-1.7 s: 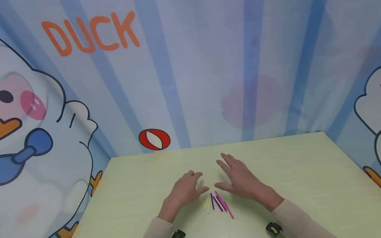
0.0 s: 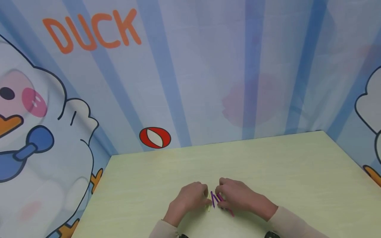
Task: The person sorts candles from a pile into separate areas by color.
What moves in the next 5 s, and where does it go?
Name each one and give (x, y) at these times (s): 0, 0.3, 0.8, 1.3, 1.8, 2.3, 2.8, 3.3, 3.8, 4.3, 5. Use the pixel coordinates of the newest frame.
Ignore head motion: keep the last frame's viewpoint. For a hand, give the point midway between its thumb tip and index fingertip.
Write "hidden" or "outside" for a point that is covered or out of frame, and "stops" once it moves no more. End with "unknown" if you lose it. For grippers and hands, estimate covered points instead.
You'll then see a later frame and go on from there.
yellow candle: hidden hidden hidden hidden hidden hidden (220, 192) (222, 178) (221, 171) (222, 166) (221, 164)
purple candle: (217, 200) (217, 200) (217, 202) (218, 203) (217, 206) (218, 206) (219, 210) stops
right hand: (215, 195) (218, 197) (220, 200) (222, 202) (223, 203) (222, 202) (221, 189) (221, 178) (222, 170) (223, 166) (222, 161)

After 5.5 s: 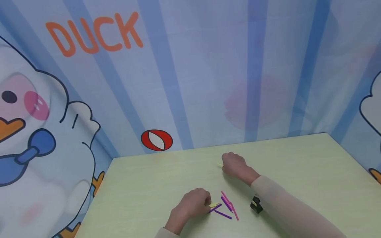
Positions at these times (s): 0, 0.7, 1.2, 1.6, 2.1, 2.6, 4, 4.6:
right hand: (223, 163) (222, 162) (223, 162) (223, 163) (223, 164) (221, 171) (221, 194) (223, 200)

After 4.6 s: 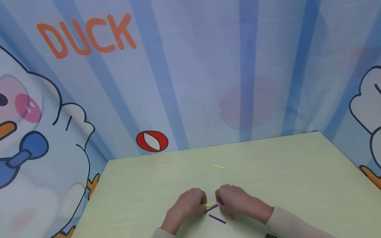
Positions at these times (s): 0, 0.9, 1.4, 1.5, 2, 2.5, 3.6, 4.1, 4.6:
yellow candle: (210, 206) (210, 204) (210, 204) (211, 204) (212, 204) (214, 202) (219, 175) (223, 172) (224, 169)
right hand: (218, 199) (216, 200) (217, 201) (217, 200) (217, 200) (219, 197) (224, 174) (226, 171) (227, 169)

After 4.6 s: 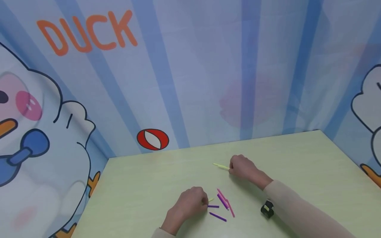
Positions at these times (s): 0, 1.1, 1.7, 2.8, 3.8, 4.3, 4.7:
right hand: (227, 167) (230, 164) (231, 163) (226, 166) (222, 177) (220, 187) (220, 193)

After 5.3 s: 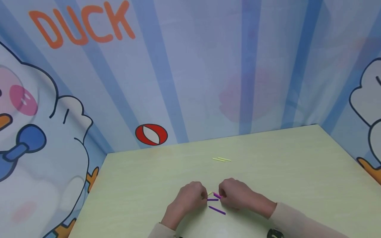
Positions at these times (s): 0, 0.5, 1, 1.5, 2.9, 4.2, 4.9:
purple candle: (211, 200) (211, 200) (209, 199) (204, 197) (180, 195) (176, 197) (175, 197)
left hand: (204, 193) (204, 193) (202, 194) (197, 192) (176, 192) (173, 193) (177, 189)

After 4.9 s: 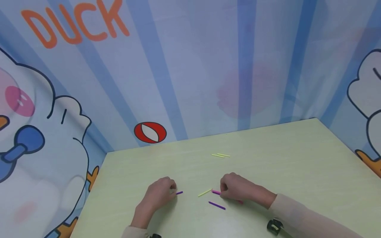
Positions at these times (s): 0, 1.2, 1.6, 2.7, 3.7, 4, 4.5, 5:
purple candle: (217, 206) (217, 206) (217, 206) (218, 205) (219, 204) (218, 203) (214, 198) (209, 196)
left hand: (177, 186) (198, 187) (206, 191) (213, 196) (214, 198) (213, 197) (209, 192) (204, 191)

